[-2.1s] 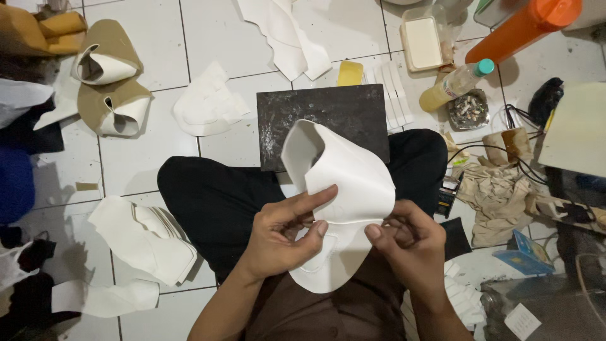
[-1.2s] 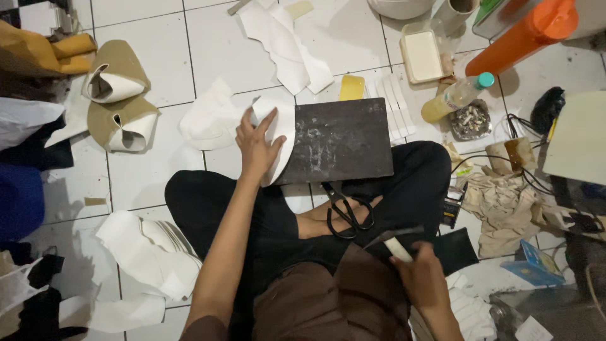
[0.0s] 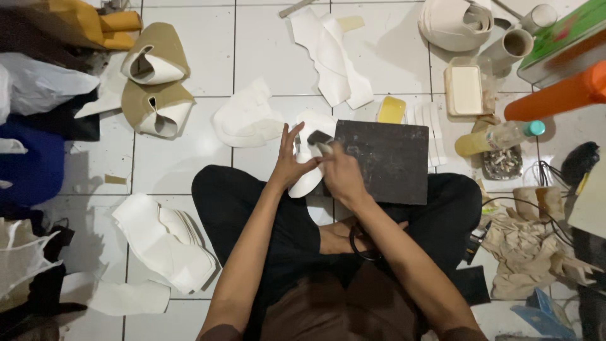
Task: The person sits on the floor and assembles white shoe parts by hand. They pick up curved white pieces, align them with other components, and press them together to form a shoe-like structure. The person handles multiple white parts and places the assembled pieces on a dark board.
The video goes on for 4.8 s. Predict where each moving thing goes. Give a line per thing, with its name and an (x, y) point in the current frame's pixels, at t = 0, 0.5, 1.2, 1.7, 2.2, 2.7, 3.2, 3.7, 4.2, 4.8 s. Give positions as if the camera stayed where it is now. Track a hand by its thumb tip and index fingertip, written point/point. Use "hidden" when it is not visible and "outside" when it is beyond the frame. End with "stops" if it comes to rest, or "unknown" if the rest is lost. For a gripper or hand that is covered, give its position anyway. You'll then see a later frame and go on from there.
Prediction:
assembled white shoe upper: (311, 152) (308, 157) (307, 150) (315, 191) (400, 168) (451, 11) (449, 21) stops
hammer with pale handle: (325, 149) (316, 144) (408, 288) (412, 299) stops
long white shoe side panel: (321, 57) (321, 57) (321, 57) (321, 57) (321, 57) (321, 57) (321, 57) (321, 57) (321, 57) (333, 48)
left hand: (326, 163)/(306, 127) (321, 164)/(301, 127) (312, 128)/(302, 126) (328, 177)/(336, 159) (286, 156)/(294, 148) (220, 187)/(212, 177) (221, 186)/(221, 175) (222, 188)/(226, 178) (224, 169)/(220, 161) (340, 80)/(333, 81)
right hand: (329, 161)/(327, 159) (323, 159)/(322, 158) (403, 304)/(416, 300) (434, 284)/(447, 227) (436, 120)/(435, 100) (478, 23)/(475, 19) (479, 43)/(477, 36) (457, 42)/(473, 21) (456, 26)/(467, 25) (450, 245)/(443, 245)

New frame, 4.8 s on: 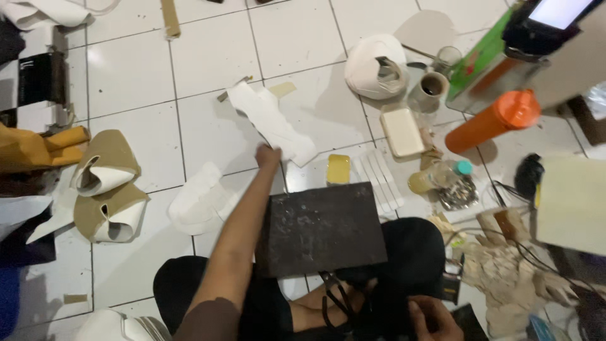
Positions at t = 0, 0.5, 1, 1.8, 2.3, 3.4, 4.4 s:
long white shoe side panel: (269, 121) (311, 303) (284, 240) (287, 232) (282, 230) outside outside
curved white shoe toe piece: (201, 200) (201, 200) (179, 205) (131, 218) (406, 265) (406, 316) (412, 327)
left hand: (280, 151)/(275, 152) (270, 311)/(287, 290) (212, 171)/(199, 159) (140, 247)/(127, 238) (326, 290)/(325, 288) outside outside
right hand: (415, 307)/(409, 307) (432, 292)/(376, 227) (317, 291)/(323, 279) (317, 306)/(332, 337) (391, 292)/(404, 274) outside outside

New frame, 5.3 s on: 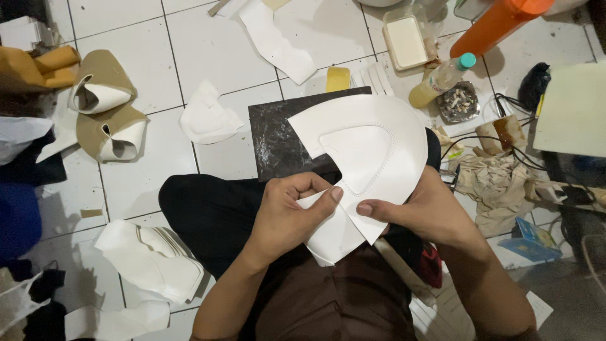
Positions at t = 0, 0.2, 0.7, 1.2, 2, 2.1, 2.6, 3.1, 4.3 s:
hammer with pale handle: (394, 261) (394, 261) (394, 261) (398, 241) (402, 221) (397, 190) (352, 144) (323, 137) (400, 252)
long white shoe side panel: (331, 235) (333, 232) (331, 218) (327, 228) (323, 186) (323, 186) (324, 189) (321, 189) (291, 164)
curved white shoe toe piece: (365, 156) (366, 150) (325, 133) (316, 132) (308, 110) (306, 109) (306, 107) (304, 105) (331, 211)
left hand: (339, 195)/(337, 203) (337, 193)/(337, 198) (342, 193)/(336, 191) (327, 186)/(309, 158) (319, 166)/(317, 151) (319, 165)/(317, 150) (321, 166)/(317, 154) (321, 165)/(312, 157) (313, 226)/(315, 223)
right hand: (359, 210)/(363, 190) (359, 217)/(369, 181) (347, 201)/(348, 184) (352, 208)/(365, 175) (410, 238)/(406, 229) (406, 210)/(402, 192) (357, 156)/(356, 161) (330, 145)/(327, 148) (344, 223)/(362, 157)

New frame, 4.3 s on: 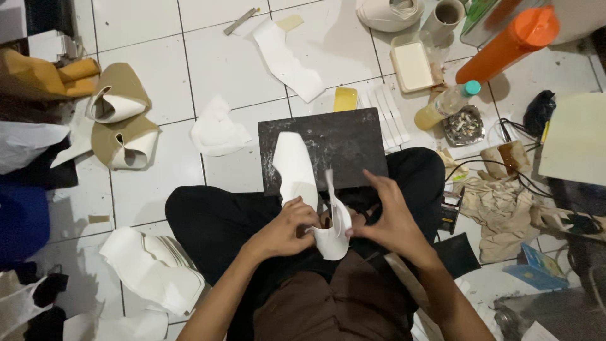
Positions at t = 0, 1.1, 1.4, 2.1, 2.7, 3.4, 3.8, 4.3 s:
long white shoe side panel: (296, 178) (290, 194) (318, 205) (319, 174) (347, 192) stops
curved white shoe toe piece: (334, 227) (347, 262) (361, 262) (359, 257) (362, 276) (362, 276) (353, 271) (345, 273)
left hand: (315, 241)/(317, 238) (297, 173)/(292, 166) (306, 207)/(324, 218) (315, 201)/(313, 174) (334, 245)/(348, 213) (336, 249)/(349, 214) (337, 248)/(343, 210) (334, 249)/(341, 211)
right hand: (346, 240)/(366, 176) (336, 246)/(331, 221) (366, 227)/(354, 205) (376, 240)/(375, 237) (379, 257)/(379, 250) (379, 256)/(379, 251) (387, 250)/(388, 253) (376, 252)/(383, 258)

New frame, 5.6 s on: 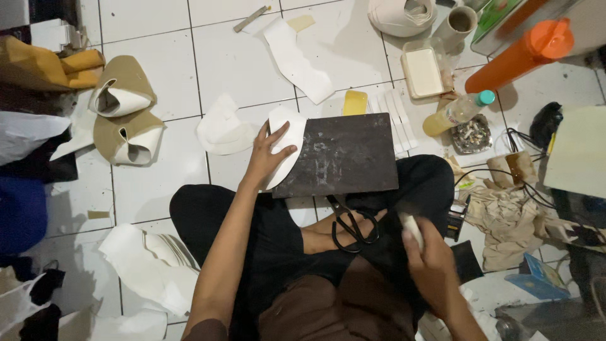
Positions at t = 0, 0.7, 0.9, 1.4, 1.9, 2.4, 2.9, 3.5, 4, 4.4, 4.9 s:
hammer with pale handle: (411, 227) (295, 139) (281, 135) (317, 149) hidden hidden hidden hidden hidden hidden hidden
long white shoe side panel: (287, 128) (288, 124) (285, 125) (289, 129) (302, 113) (385, 131) (414, 1) (413, 5) (414, 18) stops
curved white shoe toe piece: (280, 164) (278, 170) (276, 173) (279, 167) (286, 153) (342, 146) outside outside (394, 1) stops
long white shoe side panel: (296, 62) (296, 62) (296, 62) (296, 62) (296, 62) (296, 62) (296, 62) (296, 62) (291, 61) (298, 115) (311, 149)
curved white shoe toe piece: (224, 127) (224, 127) (224, 127) (224, 127) (224, 127) (224, 127) (224, 127) (224, 127) (223, 128) (215, 129) (325, 236)
left hand: (296, 153)/(289, 129) (295, 158)/(276, 123) (292, 159)/(274, 124) (290, 145)/(270, 124) (275, 132)/(261, 137) (264, 161)/(263, 144) (203, 214)/(200, 201) (206, 195)/(202, 187) (230, 138)/(199, 146) (221, 136)/(199, 143) (328, 221)/(331, 218)
right hand: (409, 237)/(408, 230) (300, 150)/(301, 147) (288, 149)/(289, 145) (316, 161)/(320, 154) (393, 279)/(406, 267) (395, 82)/(384, 84) outside/(415, 3) (397, 22)/outside (304, 85)/(314, 71) (317, 135)/(322, 115) (360, 230)/(341, 227)

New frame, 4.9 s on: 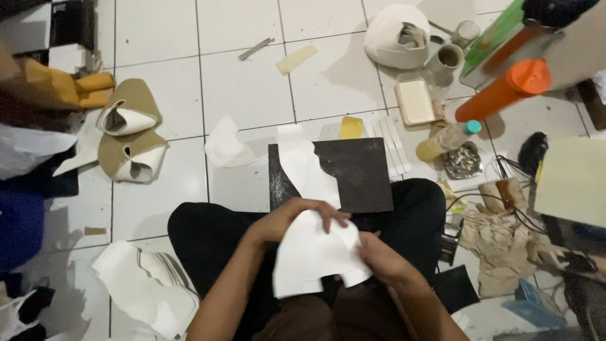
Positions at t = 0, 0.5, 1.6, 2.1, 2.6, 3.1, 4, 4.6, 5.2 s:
hammer with pale handle: hidden (418, 315) (418, 315) (418, 315) (418, 315) (418, 315) (403, 301) (398, 296) (366, 190)
long white shoe side panel: (306, 168) (302, 162) (346, 307) (350, 309) (345, 302) (346, 288) (327, 287) (331, 221) (329, 220)
curved white shoe toe piece: (319, 253) (440, 216) (412, 235) (418, 238) (399, 232) (381, 223) (347, 222) (332, 142) (329, 143)
left hand: (322, 237)/(324, 234) (331, 205)/(329, 190) (359, 283)/(365, 284) (364, 287)/(366, 291) (368, 279)/(368, 278) (359, 257)/(354, 272) (337, 257)/(331, 237) (338, 197)/(332, 177) (338, 199)/(330, 185)
right hand: (354, 247)/(335, 245) (443, 252)/(439, 239) (385, 282)/(406, 261) (385, 280)/(408, 262) (380, 281)/(400, 254) (377, 280)/(379, 247) (347, 278)/(354, 248) (397, 320)/(410, 301) (370, 199)/(368, 201)

